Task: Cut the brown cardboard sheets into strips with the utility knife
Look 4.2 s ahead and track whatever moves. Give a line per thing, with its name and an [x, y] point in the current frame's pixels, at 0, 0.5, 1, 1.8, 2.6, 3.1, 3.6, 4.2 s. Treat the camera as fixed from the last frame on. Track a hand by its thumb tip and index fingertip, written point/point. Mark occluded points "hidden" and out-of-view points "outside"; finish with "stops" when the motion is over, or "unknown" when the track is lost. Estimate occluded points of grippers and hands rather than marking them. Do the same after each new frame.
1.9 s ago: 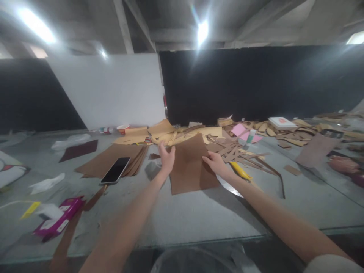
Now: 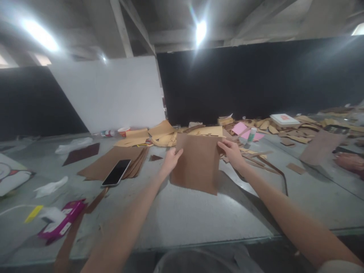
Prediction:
brown cardboard sheets: [196, 163] [196, 152] [196, 150] [188, 161] [185, 180] stops
yellow utility knife: [241, 170] [241, 170] [241, 170] [241, 170] [241, 170] [241, 170] [223, 166] [204, 162]
left hand: [184, 149]/[183, 153] [181, 145]/[181, 146] [180, 146]/[180, 143] [184, 144]/[182, 143] [188, 165]/[186, 163] [186, 166]/[200, 164] [192, 167]/[200, 167] [193, 166]/[201, 161]
right hand: [217, 143]/[216, 148] [216, 143]/[213, 144] [213, 146]/[209, 143] [215, 161]/[218, 171] [213, 180]/[216, 187] [216, 179]/[219, 179] unknown

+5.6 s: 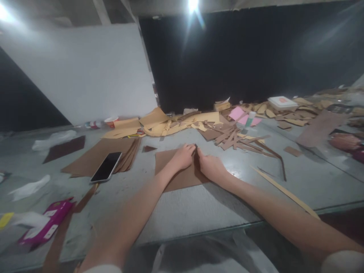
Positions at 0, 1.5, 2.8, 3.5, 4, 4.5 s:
yellow utility knife: [197, 152] [198, 153] [207, 172] [219, 198] [236, 163] [236, 156]
right hand: [203, 162]/[199, 148] [205, 166]/[199, 150] [218, 193]/[210, 170] [237, 235]/[220, 195] [243, 176]/[236, 159] [212, 158]/[208, 160]

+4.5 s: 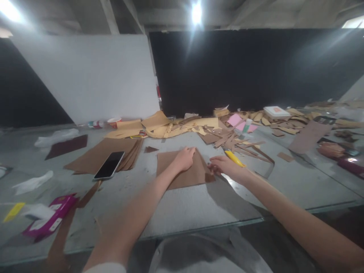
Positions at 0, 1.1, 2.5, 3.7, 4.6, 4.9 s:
yellow utility knife: [234, 159] [234, 159] [234, 159] hidden [201, 158] [201, 158]
thin brown cardboard strip: [207, 167] [204, 164] [227, 141] hidden hidden hidden
left hand: [189, 157]/[196, 150] [200, 160]/[199, 152] [201, 160]/[200, 152] [195, 156]/[199, 151] stops
right hand: [211, 161]/[207, 162] [198, 166]/[211, 169] [225, 141]/[226, 132] unknown

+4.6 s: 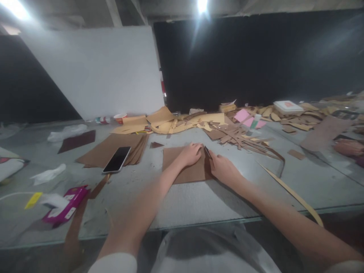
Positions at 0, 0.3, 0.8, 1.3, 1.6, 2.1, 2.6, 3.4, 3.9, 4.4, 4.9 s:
right hand: [212, 161]/[209, 152] [212, 160]/[209, 152] [211, 161]/[208, 152] [210, 160]/[209, 151] [210, 160]/[208, 150] [209, 157]/[208, 148] [208, 155]/[206, 147] [208, 159]/[207, 148] [207, 156]/[206, 146] [209, 158]/[205, 147] [210, 162]/[206, 152]

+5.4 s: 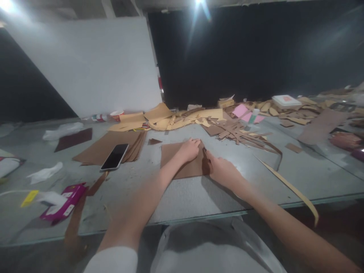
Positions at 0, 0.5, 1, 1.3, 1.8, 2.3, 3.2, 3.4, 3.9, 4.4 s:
yellow utility knife: [206, 154] [209, 163] [216, 178] [220, 189] [236, 154] [249, 148] stops
thin brown cardboard strip: hidden hidden hidden [211, 158] [211, 158] [211, 158] [218, 145] hidden hidden hidden
right hand: [212, 166]/[208, 152] [217, 176]/[212, 160] [224, 195]/[216, 172] [232, 216]/[219, 184] [243, 166]/[239, 154] [209, 163]/[203, 152] [205, 142]/[205, 139] [202, 141]/[199, 142] [207, 136]/[205, 137] [201, 140]/[199, 140]

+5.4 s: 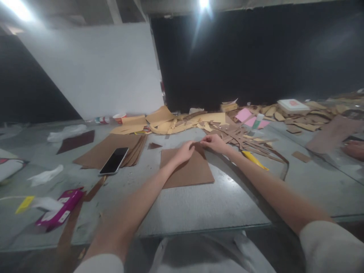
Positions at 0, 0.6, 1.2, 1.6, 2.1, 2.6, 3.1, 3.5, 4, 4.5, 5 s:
brown cardboard sheets: [186, 167] [185, 172] [185, 172] [185, 174] [184, 173] [184, 173] [185, 174] [186, 176] [185, 177] [185, 178] [184, 175]

